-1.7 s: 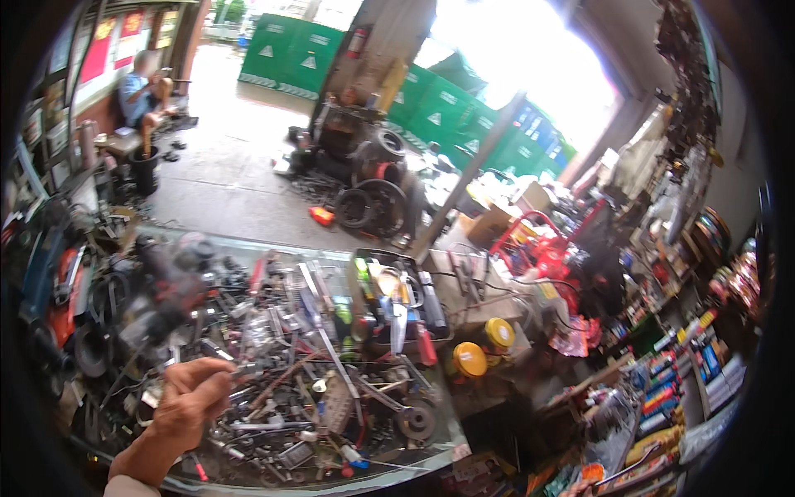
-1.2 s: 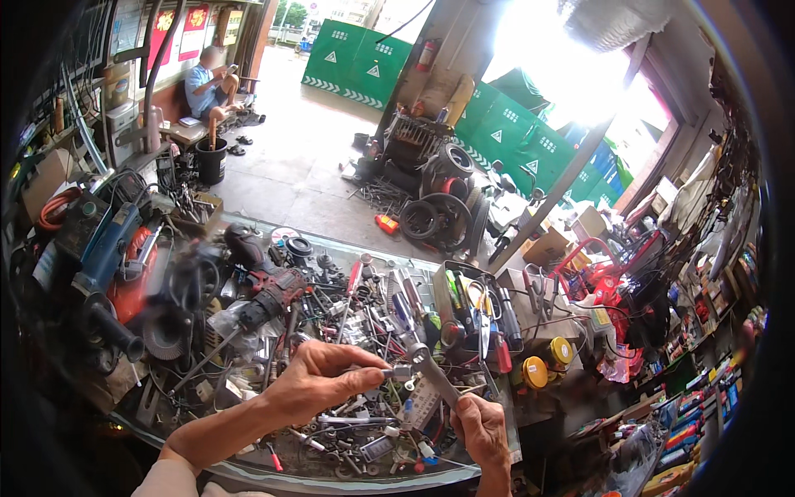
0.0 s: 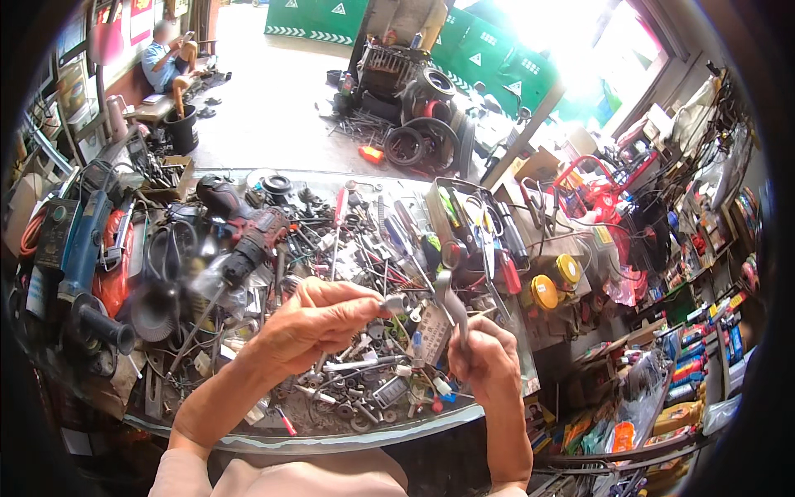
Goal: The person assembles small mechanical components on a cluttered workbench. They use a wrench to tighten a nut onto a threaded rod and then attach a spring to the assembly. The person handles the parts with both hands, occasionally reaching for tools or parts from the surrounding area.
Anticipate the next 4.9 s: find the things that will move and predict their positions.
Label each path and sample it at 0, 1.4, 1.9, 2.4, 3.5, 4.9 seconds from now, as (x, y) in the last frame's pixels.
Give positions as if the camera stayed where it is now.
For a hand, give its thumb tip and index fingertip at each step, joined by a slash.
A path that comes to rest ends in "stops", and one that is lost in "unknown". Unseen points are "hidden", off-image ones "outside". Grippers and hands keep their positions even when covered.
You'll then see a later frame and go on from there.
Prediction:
offset ring wrench: (458, 317) (447, 371) (448, 359) (450, 391) (451, 339) (493, 336)
threaded metal rod: (378, 306) (380, 361) (387, 348) (383, 309) (371, 285) hidden
metal nut: (394, 303) (394, 367) (398, 351) (395, 306) (380, 280) (402, 394)
left hand: (370, 304)/(385, 308) (375, 361)/(390, 354) (381, 343)/(396, 341) (383, 313)/(383, 309) (369, 292)/(374, 290) (397, 389)/(404, 381)
right hand: (474, 332)/(455, 338) (469, 366)/(454, 363) (469, 357)/(452, 357) (465, 400)/(433, 386) (455, 359)/(463, 330) (514, 308)/(500, 314)

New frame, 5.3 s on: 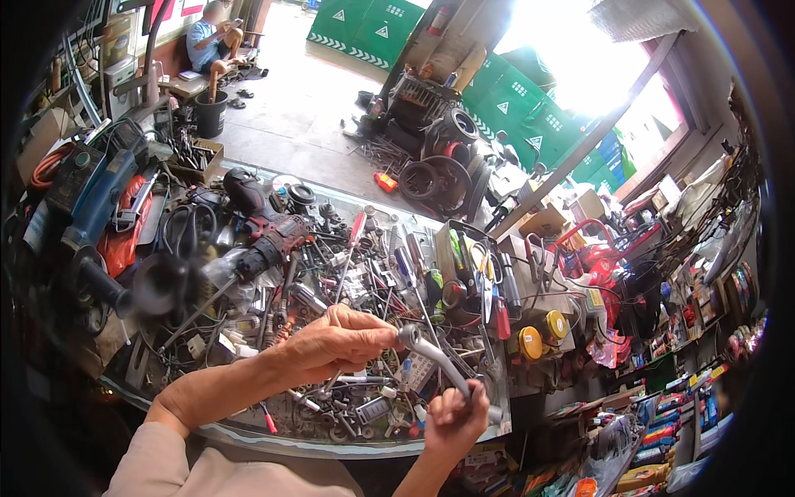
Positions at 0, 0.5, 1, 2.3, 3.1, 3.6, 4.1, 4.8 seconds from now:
offset ring wrench: (452, 372) (479, 423) (452, 366) (431, 403) (417, 385) (481, 362) (433, 375) (461, 383)
metal nut: (405, 335) (396, 391) (401, 331) (393, 321) (394, 336) (400, 404) (385, 306) (387, 335)
left hand: (389, 334)/(401, 343) (381, 389)/(386, 383) (386, 328)/(400, 335) (381, 321)/(388, 325) (379, 334)/(389, 336) (392, 405)/(397, 397) (376, 310)/(384, 315) (376, 339)/(379, 334)
right hand: (487, 390)/(473, 380) (458, 404)/(475, 395) (492, 385)/(473, 371) (431, 430)/(440, 404) (417, 425)/(429, 377) (493, 354)/(505, 335) (471, 413)/(463, 401) (492, 394)/(484, 374)

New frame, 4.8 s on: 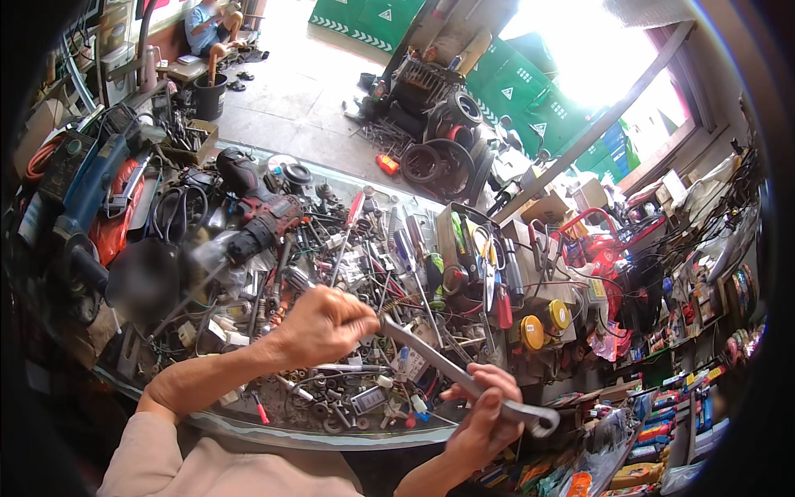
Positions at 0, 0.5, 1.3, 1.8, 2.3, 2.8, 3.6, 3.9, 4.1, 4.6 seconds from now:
offset ring wrench: (460, 376) (428, 381) (420, 365) (460, 382) (420, 366) (465, 386) (433, 389) (446, 389) (430, 386) (424, 396)
threaded metal rod: hidden (373, 392) hidden hidden hidden hidden hidden hidden (377, 310) (363, 422)
metal nut: (381, 323) (377, 399) (374, 296) (368, 374) (385, 313) (373, 373) (361, 424) (375, 335) (385, 310) (366, 431)
left hand: (371, 327)/(374, 322) (362, 388)/(378, 383) (358, 298)/(372, 299) (360, 372)/(360, 367) (369, 316)/(381, 309) (362, 372)/(358, 369) (349, 418)/(355, 412) (368, 336)/(364, 335) (376, 316)/(381, 309) (355, 419)/(370, 417)
right hand: (492, 390)/(484, 367) (458, 360)/(437, 353) (458, 409)/(439, 389) (490, 373)/(483, 371) (450, 402)/(432, 382) (494, 380)/(481, 379) (459, 374)/(440, 373) (462, 395)/(459, 385) (445, 429)/(443, 400) (449, 379)/(431, 379)

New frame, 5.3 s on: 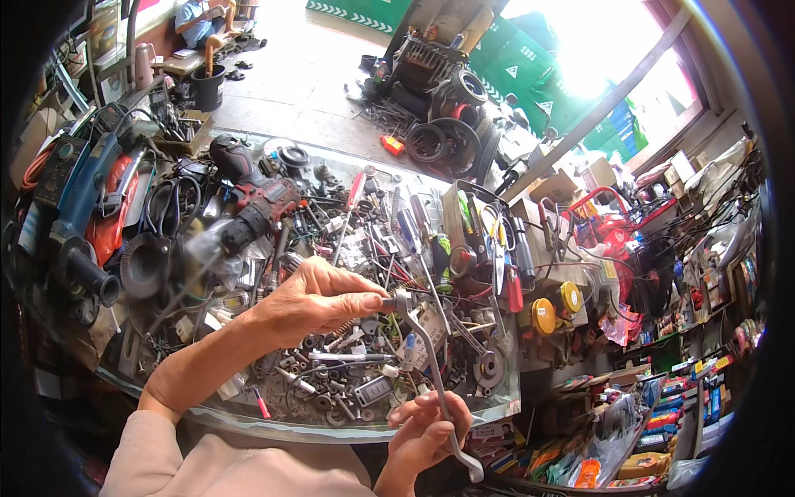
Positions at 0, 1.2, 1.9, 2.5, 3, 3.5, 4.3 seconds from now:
offset ring wrench: (439, 383) (428, 394) (439, 409) (428, 400) (431, 394) (469, 409) (499, 430)
threaded metal rod: (380, 303) (381, 309) (383, 313) (384, 317) (387, 314) (373, 294) (364, 291)
metal nut: (393, 303) (392, 311) (375, 407) (394, 320) (397, 315) (382, 299) (371, 295)
left hand: (374, 301)/(388, 301) (379, 303)/(391, 313) (357, 394)/(375, 393) (381, 321)/(382, 322) (382, 312)/(388, 314) (362, 300)/(364, 294) (359, 298)/(368, 292)
right hand: (446, 429)/(449, 394) (411, 418)/(431, 399) (481, 402)/(451, 393) (410, 415)/(428, 396) (418, 411)/(428, 402) (450, 409)/(467, 398) (498, 416)/(509, 410)

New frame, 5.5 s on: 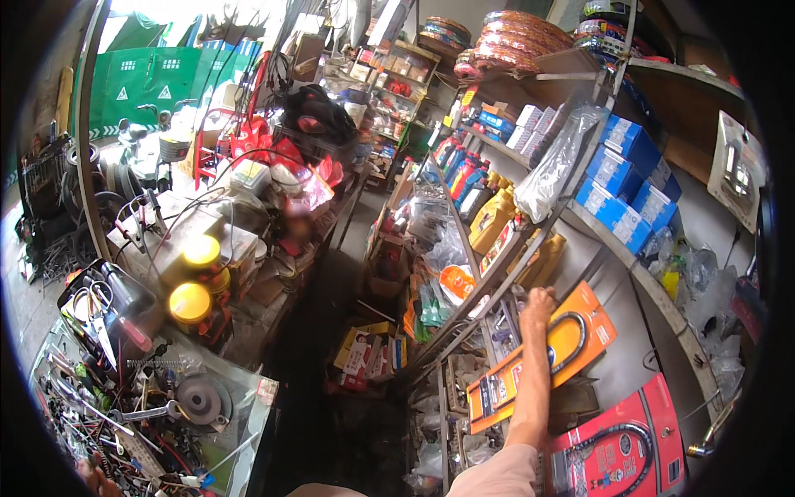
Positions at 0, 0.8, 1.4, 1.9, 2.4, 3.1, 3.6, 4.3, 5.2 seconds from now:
threaded metal rod: hidden (108, 486) (114, 480) (126, 486) hidden hidden hidden hidden hidden
metal nut: hidden (113, 485) (119, 478) (130, 470) hidden (101, 464) (98, 473) hidden (104, 471)
right hand: (532, 302)/(534, 296) (535, 329)/(538, 323) (494, 303)/(496, 301) (130, 447)/(135, 448) unknown

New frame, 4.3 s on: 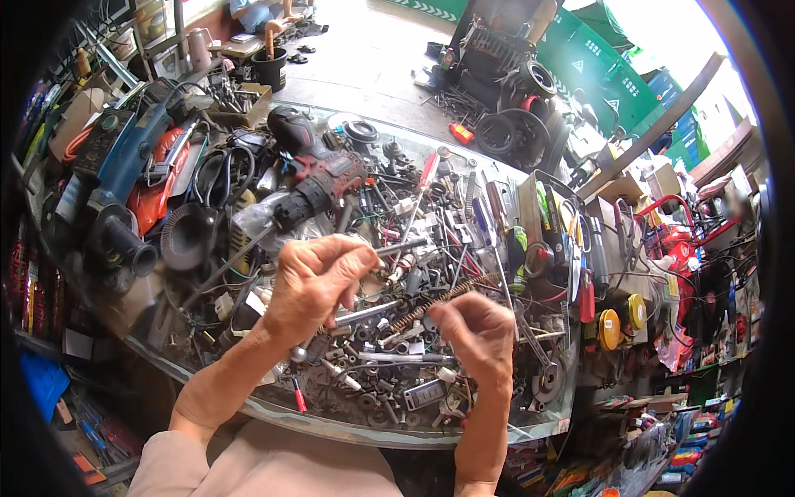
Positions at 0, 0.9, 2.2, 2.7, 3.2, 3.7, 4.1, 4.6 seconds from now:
threaded metal rod: (395, 248) (399, 300) (392, 309) (393, 316) (394, 317) (395, 316) (394, 313) (411, 308)
metal nut: hidden (457, 308) (411, 307) (409, 315) (406, 317) (408, 316) (415, 312) (439, 307)
left hand: (372, 252)/(377, 267) (377, 301)/(384, 311) (381, 308)/(387, 312) (387, 313)/(397, 316) (389, 312)/(394, 327) (387, 311)/(392, 325) (385, 311)/(390, 327) (387, 315)/(395, 322)
right hand: (433, 308)/(437, 323) (465, 302)/(450, 297) (415, 313)/(423, 289) (410, 323)/(413, 303) (411, 322)/(412, 306) (415, 316)/(414, 298) (423, 313)/(423, 296) (447, 299)/(447, 287)

